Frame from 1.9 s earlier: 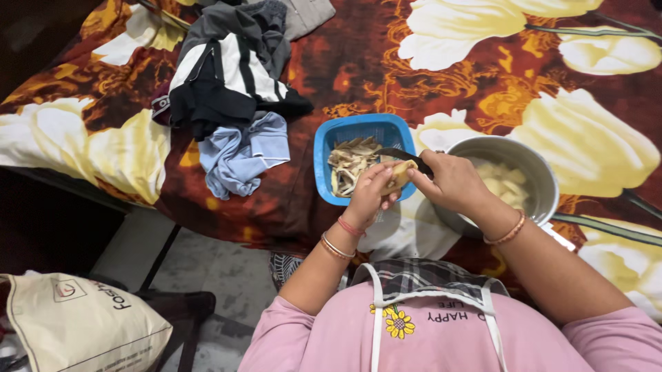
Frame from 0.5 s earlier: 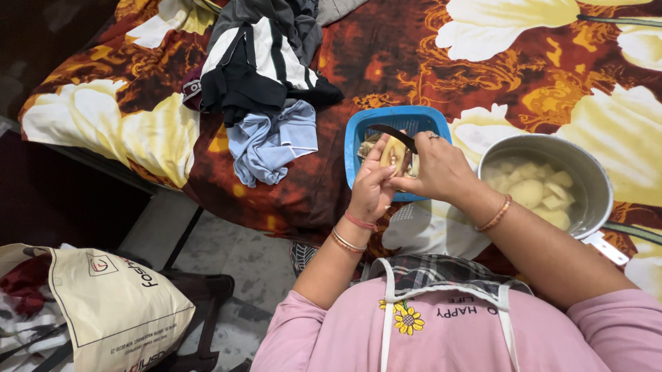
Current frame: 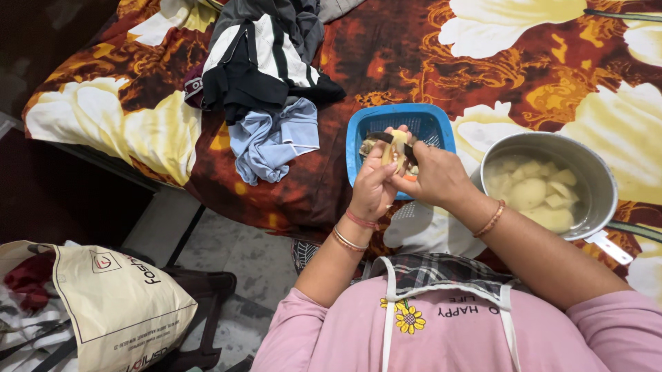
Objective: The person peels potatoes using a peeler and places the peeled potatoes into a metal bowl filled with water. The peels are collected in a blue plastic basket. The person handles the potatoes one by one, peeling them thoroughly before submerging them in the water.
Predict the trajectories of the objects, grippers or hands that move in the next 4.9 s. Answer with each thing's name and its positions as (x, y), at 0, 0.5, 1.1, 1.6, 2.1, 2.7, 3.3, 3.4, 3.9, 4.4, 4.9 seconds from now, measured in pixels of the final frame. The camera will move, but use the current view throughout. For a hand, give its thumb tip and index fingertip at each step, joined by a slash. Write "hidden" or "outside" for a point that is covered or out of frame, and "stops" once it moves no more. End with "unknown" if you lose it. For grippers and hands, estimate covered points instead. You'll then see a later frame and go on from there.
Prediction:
dark-bladed kitchen knife: (408, 150) (399, 160) (396, 167) (415, 179) (409, 150) (402, 159) (399, 161) (405, 151) (433, 123) (404, 153) (401, 160)
left hand: (395, 163)/(394, 130) (390, 161)/(386, 127) (395, 158)/(379, 126) (385, 164)/(376, 128) (390, 173)/(388, 132) (389, 174)/(387, 132) (383, 173)/(384, 130) (381, 167)/(378, 130) (380, 162)/(379, 133) (387, 167)/(389, 134) (388, 169)/(392, 134)
right hand: (391, 178)/(410, 141) (388, 176)/(408, 167) (389, 169)/(391, 174) (406, 151)/(403, 171) (396, 168)/(410, 150) (394, 168)/(409, 165) (394, 156)/(396, 179) (410, 149)/(415, 166) (413, 147)/(445, 132) (395, 165)/(410, 158) (394, 165)/(408, 176)

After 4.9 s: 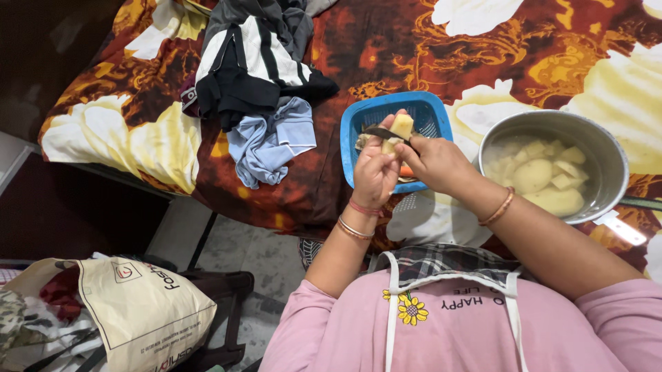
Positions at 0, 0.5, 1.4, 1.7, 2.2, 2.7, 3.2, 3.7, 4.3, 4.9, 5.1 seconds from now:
dark-bladed kitchen knife: (405, 143) (431, 115) (401, 151) (421, 139) (417, 163) (409, 171) (422, 148) (514, 162) (528, 168) (536, 159) (534, 162)
narrow potato wedge: (398, 133) (381, 130) (352, 114) (355, 115) (354, 116) (356, 117) (368, 115) (478, 168) (500, 163) (508, 158) (511, 158)
left hand: (392, 154)/(394, 116) (379, 141)/(371, 112) (346, 122)/(336, 105) (350, 126)/(338, 108) (349, 126)/(337, 110) (350, 127)/(339, 111) (365, 122)/(361, 108) (473, 172)/(483, 154) (493, 160)/(502, 161) (498, 156)/(512, 153) (500, 156)/(514, 155)
right hand: (399, 149)/(415, 159) (428, 131)/(439, 117) (408, 165)/(415, 159) (420, 155)/(426, 147) (409, 176)/(404, 159) (404, 183)/(402, 167) (426, 163)/(430, 151) (488, 189)/(508, 148) (510, 172)/(531, 182) (503, 171)/(543, 158) (503, 170)/(536, 163)

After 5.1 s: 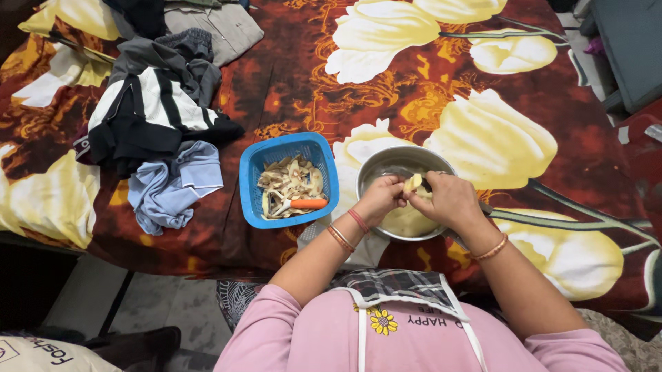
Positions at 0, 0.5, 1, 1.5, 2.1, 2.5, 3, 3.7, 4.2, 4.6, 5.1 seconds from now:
dark-bladed kitchen knife: (428, 186) (423, 184) (432, 166) (432, 164) (436, 167) (436, 174) (438, 173) (432, 179) (427, 182) (424, 187) (420, 190)
round peeled potato: hidden hidden hidden hidden (404, 201) (398, 173) (407, 175) (406, 183) (406, 185) (403, 176) (399, 175)
left hand: (404, 183)/(414, 182) (402, 185)/(403, 165) (400, 203)/(405, 189) (401, 213)/(406, 179) (409, 217)/(403, 189) (409, 179)/(402, 167) (419, 183)/(412, 159) (417, 188)/(415, 171) (415, 178)/(412, 163) (411, 169)/(403, 154) (367, 158)/(393, 155)
right hand: (407, 195)/(430, 187) (414, 186)/(429, 189) (435, 165)/(441, 186) (432, 164)/(438, 185) (437, 168)/(440, 189) (422, 186)/(433, 185) (411, 202)/(437, 167) (402, 216)/(438, 174) (401, 209)/(435, 185) (400, 201)/(425, 186) (399, 193)/(421, 192)

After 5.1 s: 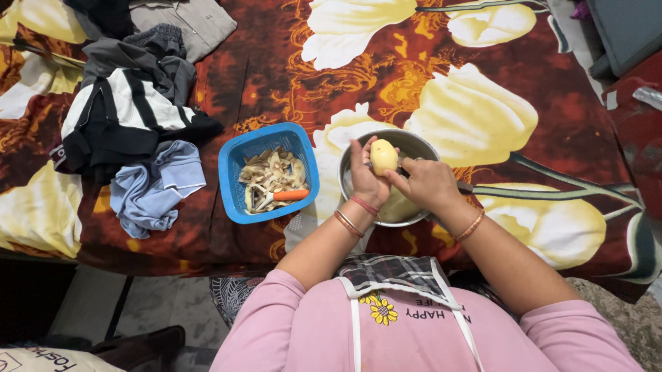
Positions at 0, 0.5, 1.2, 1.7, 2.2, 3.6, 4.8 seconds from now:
dark-bladed kitchen knife: (405, 170) (404, 182) (416, 158) (414, 156) (402, 169) (427, 165) (424, 166)
round peeled potato: (384, 157) (386, 164) (388, 166) (395, 166) (391, 161) (404, 172) (400, 178)
left hand: (350, 143)/(376, 137) (384, 152)/(386, 142) (381, 148)/(392, 146) (387, 152)/(396, 145) (375, 154)/(385, 143) (392, 162)/(405, 162) (394, 172)/(403, 172)
right hand: (385, 175)/(407, 173) (388, 188)/(403, 178) (392, 189)/(418, 153) (390, 192)/(418, 151) (385, 185)/(407, 170) (413, 172)/(430, 166) (402, 174)/(425, 173)

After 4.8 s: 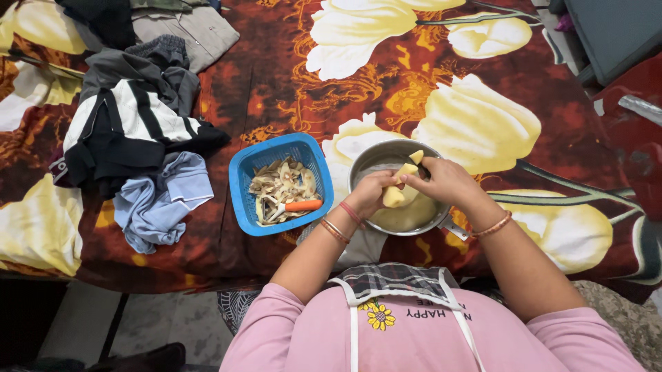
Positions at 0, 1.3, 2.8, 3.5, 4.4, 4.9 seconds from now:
dark-bladed kitchen knife: (424, 170) (418, 177) (422, 173) (413, 173) (408, 178) (414, 167)
round peeled potato: (400, 184) (390, 192) (396, 171) (400, 172) (403, 169) hidden
left hand: (395, 178)/(404, 178) (399, 177)/(408, 179) (387, 175)/(395, 165) (387, 176)/(398, 174) (390, 179)/(396, 176) (383, 179)/(389, 165)

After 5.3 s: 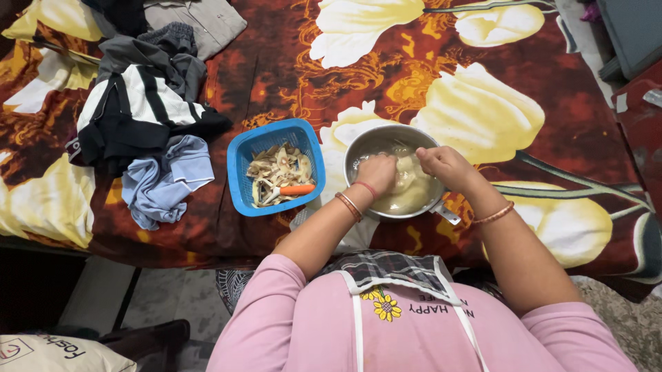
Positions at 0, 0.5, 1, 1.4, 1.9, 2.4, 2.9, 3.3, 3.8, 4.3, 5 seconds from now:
dark-bladed kitchen knife: (415, 151) (417, 150) (432, 152) (428, 153) (422, 164) (433, 165) (430, 160) (423, 167) (423, 163) (425, 163) (420, 169)
peeled potato half: hidden (406, 176) (404, 157) (407, 159) (404, 157) (395, 156) (399, 168) (396, 173) stops
left hand: (394, 176)/(391, 168) (403, 183)/(398, 171) (398, 152)/(405, 137) (401, 154)/(410, 141) (393, 147)/(399, 138) (397, 148)/(401, 140) (401, 153)/(410, 156) (402, 158)/(408, 163) (400, 161)/(412, 165) (401, 159)/(412, 164) (400, 156)/(409, 161)
right hand: (419, 150)/(436, 171) (417, 157)/(433, 171) (403, 183)/(429, 151) (402, 183)/(432, 153) (408, 178)/(430, 172) (417, 179)/(434, 167) (410, 173)/(430, 157) (411, 170)/(430, 173) (404, 178)/(427, 165) (402, 179)/(425, 164) (403, 173)/(426, 173)

